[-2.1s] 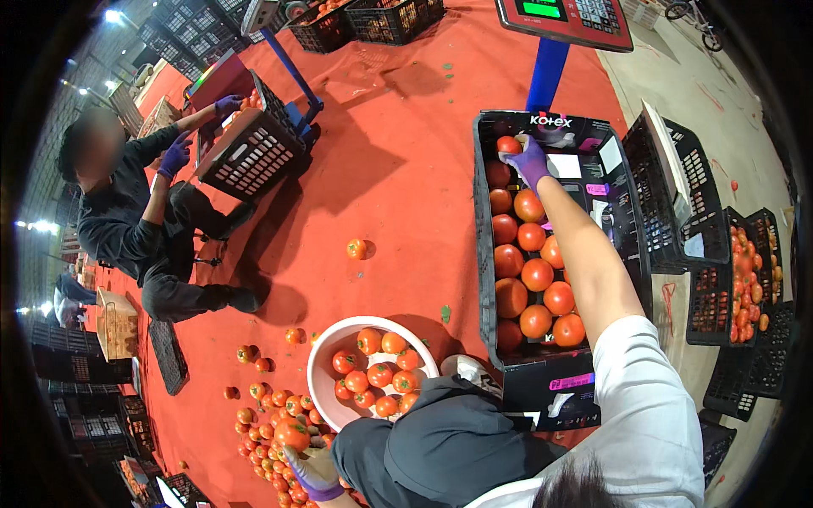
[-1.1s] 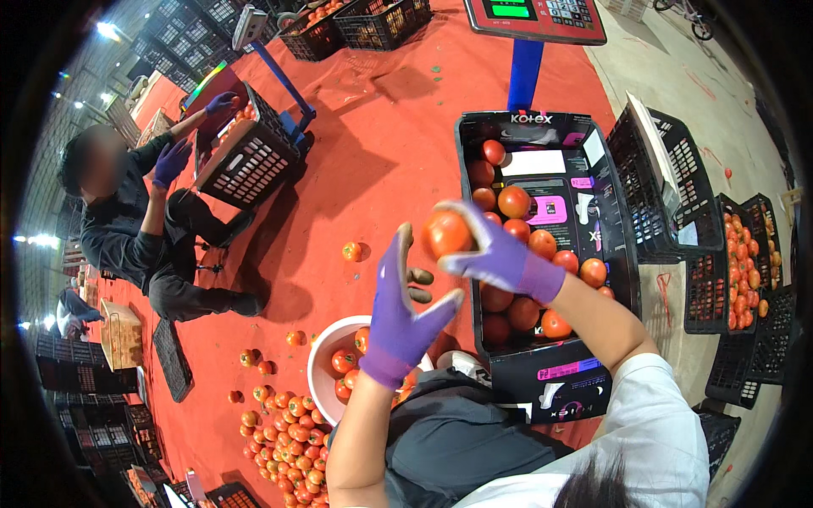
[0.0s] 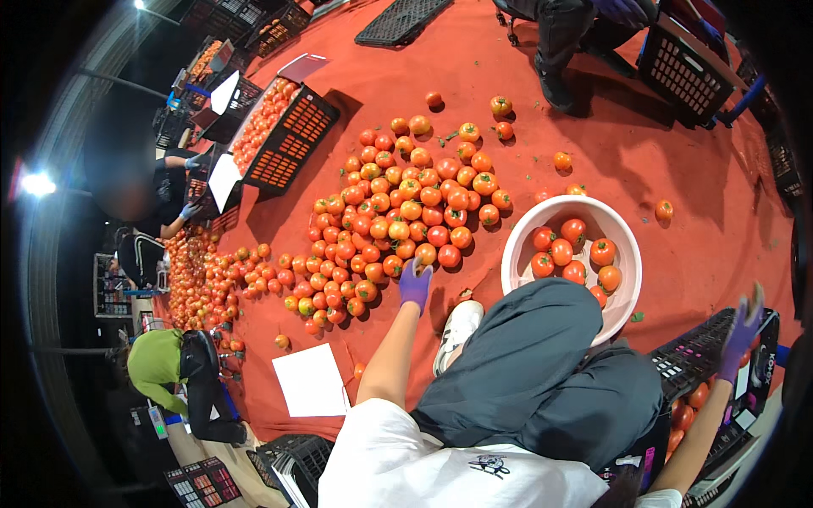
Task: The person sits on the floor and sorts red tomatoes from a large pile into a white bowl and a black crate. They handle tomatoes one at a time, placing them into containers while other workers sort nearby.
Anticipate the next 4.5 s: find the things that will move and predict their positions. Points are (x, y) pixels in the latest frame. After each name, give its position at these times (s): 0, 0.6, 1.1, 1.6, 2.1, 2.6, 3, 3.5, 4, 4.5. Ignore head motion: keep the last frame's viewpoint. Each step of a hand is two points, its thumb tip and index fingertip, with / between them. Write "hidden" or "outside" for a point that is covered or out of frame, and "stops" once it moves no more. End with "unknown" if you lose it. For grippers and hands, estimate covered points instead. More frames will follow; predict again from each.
red tomato: (426, 255) (525, 214) (606, 256) (723, 406) (727, 391) stops
red tomato: hidden hidden hidden (536, 195) (738, 335) (713, 415) hidden hidden hidden hidden
orange-red tomato: hidden hidden hidden hidden hidden hidden hidden (470, 231) (471, 234) (578, 265)
left hand: (433, 267)/(422, 255) (506, 227)/(494, 186) (449, 198)/(445, 186) (533, 188)/(552, 195) (744, 327)/(739, 323) (610, 241)/(608, 223) (430, 262)/(430, 257) (480, 239)/(462, 223) (480, 241)/(464, 219) (494, 258)/(477, 218)
right hand: (745, 301)/(756, 288) (520, 227)/(534, 190) (604, 290)/(631, 235) (720, 403)/(731, 403) (737, 398)/(748, 383) (704, 412)/(718, 407) (706, 420)/(720, 412) (712, 338)/(731, 320) (696, 332)/(715, 310) (565, 289)/(588, 241)

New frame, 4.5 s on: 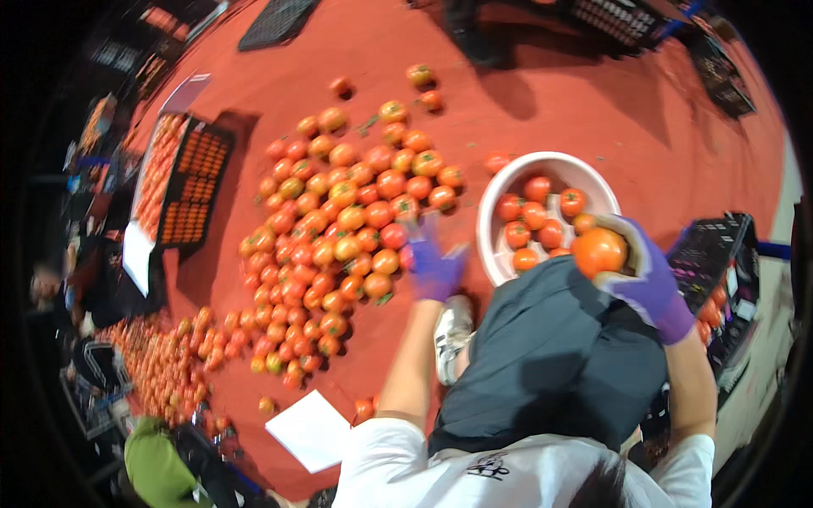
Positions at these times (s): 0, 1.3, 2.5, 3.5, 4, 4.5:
red tomato: hidden (718, 355) (692, 308) (709, 316) stops
red tomato: hidden (708, 369) (710, 346) (727, 266) hidden hidden
left hand: (464, 256)/(431, 219) (713, 379)/(716, 338) (730, 358)/(712, 319) (617, 218)/(599, 173) (404, 306)/(387, 294) (438, 199)/(396, 187)
right hand: (598, 285)/(596, 218) (725, 425)/(731, 398) (689, 313)/(698, 300) (717, 260)/(723, 258) (722, 254)/(734, 249) (683, 280)/(691, 257)

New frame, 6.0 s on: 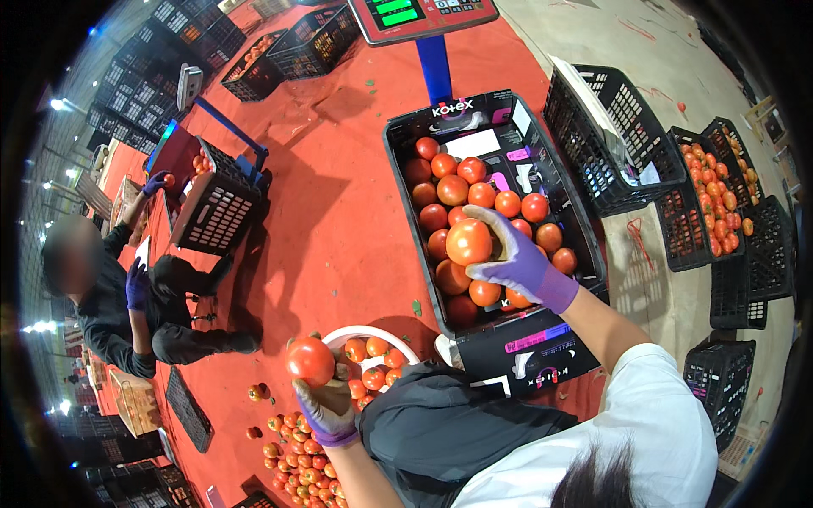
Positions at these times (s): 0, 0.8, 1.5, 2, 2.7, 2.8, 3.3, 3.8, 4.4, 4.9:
red tomato: (469, 241) (448, 142) stops
red tomato: (310, 361) (311, 319) (484, 132) (496, 137) hidden hidden hidden hidden hidden (482, 144)
red tomato: hidden hidden hidden hidden hidden hidden (317, 412) (303, 455) (333, 456) (485, 201)
red tomato: hidden hidden hidden hidden hidden hidden hidden (291, 447) (304, 424) (303, 401)
left hand: (293, 381)/(302, 343) (295, 343)/(312, 321) (337, 262)/(331, 244) (306, 459)/(302, 452) (360, 477)/(359, 474) (369, 480)/(366, 480) (330, 404)/(314, 412) (326, 444)/(298, 446) (336, 447)/(309, 423) (299, 423)/(293, 391)
right hand: (466, 277)/(463, 213) (450, 148)/(452, 132) (471, 148)/(477, 120) (486, 151)/(482, 128) (494, 121)/(491, 103) (491, 116)/(492, 97) (425, 257)/(412, 227) (314, 435)/(309, 408) (359, 463)/(333, 429) (480, 222)/(480, 185)

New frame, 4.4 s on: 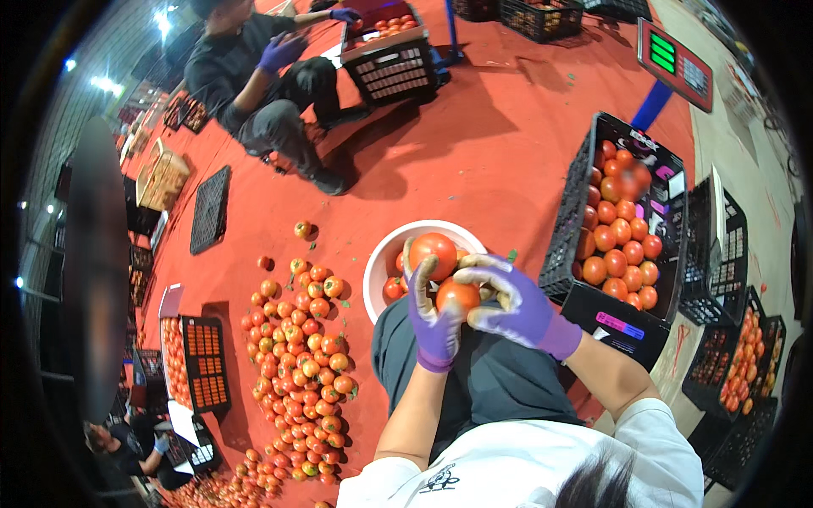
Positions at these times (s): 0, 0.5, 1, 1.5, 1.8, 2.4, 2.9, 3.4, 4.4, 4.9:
red tomato: (457, 298) (650, 201) (662, 184) stops
red tomato: (432, 255) (447, 233) (440, 237) (436, 238) (441, 236) (599, 183) (643, 178) (631, 175) (628, 179) (628, 182)
left hand: (451, 297)/(431, 260) (456, 242)/(454, 216) (451, 240)/(444, 219) (446, 232)/(442, 219) (455, 234)/(439, 217) (600, 195)/(579, 163) (555, 229)/(542, 209) (550, 229)/(540, 210) (549, 221)/(539, 206) (541, 222)/(529, 207)
right hand: (470, 324)/(462, 277) (635, 214)/(642, 193) (653, 191)/(664, 178) (642, 181)/(653, 176) (631, 181)/(643, 169) (616, 188)/(607, 167) (639, 186)/(651, 174) (635, 182)/(632, 163) (631, 188)/(623, 169) (629, 186)/(639, 178)

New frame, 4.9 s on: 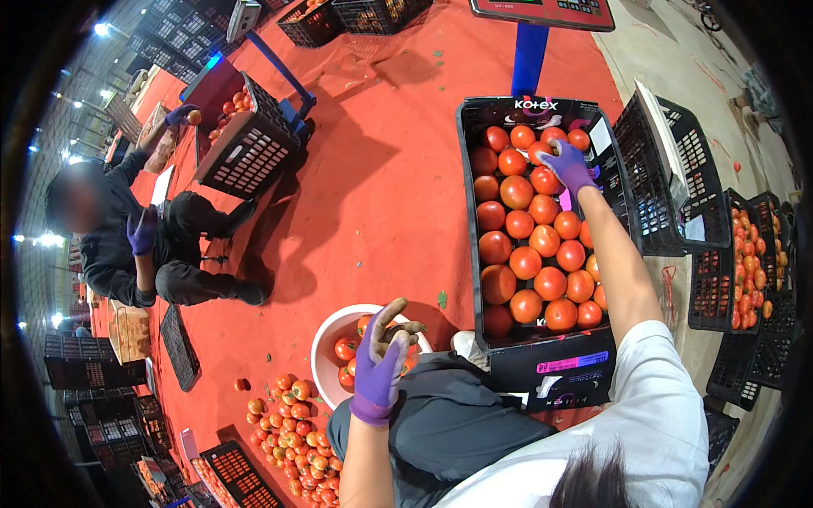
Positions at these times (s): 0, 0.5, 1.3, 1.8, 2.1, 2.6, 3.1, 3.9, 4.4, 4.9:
red tomato: (540, 154) hidden hidden hidden hidden hidden hidden (523, 165) stops
red tomato: hidden hidden (348, 445) (342, 453) (340, 495) (334, 493) (388, 469) (560, 190) (552, 206) (552, 206)
orange-red tomato: hidden hidden hidden (342, 470) (342, 470) (345, 467) (307, 496) (340, 423) (379, 378) (656, 303)
left hand: (408, 334)/(400, 303) (377, 335)/(378, 305) (351, 467)/(346, 471) (346, 451)/(338, 451) (340, 481)/(347, 471) (349, 462)/(340, 472) (296, 504)/(300, 485) (362, 444)/(328, 402) (410, 409)/(366, 358) (327, 439)/(311, 413)
right hand: (543, 159)/(553, 140) (548, 142)/(550, 120) (449, 256)/(434, 227) (328, 501)/(324, 474) (339, 507)/(333, 481) outside/(323, 481) (399, 476)/(360, 462) (554, 200)/(565, 175) (469, 329)/(452, 272) (684, 300)/(661, 294)

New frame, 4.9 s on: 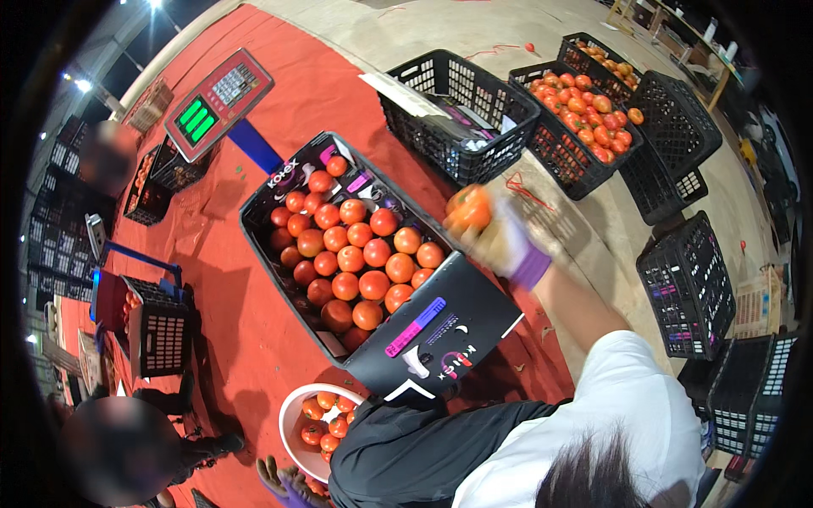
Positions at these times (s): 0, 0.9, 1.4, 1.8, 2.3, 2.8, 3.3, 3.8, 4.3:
orange-red tomato: outside outside outside outside outside outside outside (484, 430) hidden
red tomato: hidden hidden hidden hidden hidden outside outside outside (349, 479)
left hand: (284, 476)/(269, 464) outside (477, 497)/outside outside outside outside outside outside (325, 496)/(360, 461)
right hand: (494, 185)/(467, 199) outside outside outside outside outside outside (496, 364)/(454, 389) (612, 143)/(597, 136)

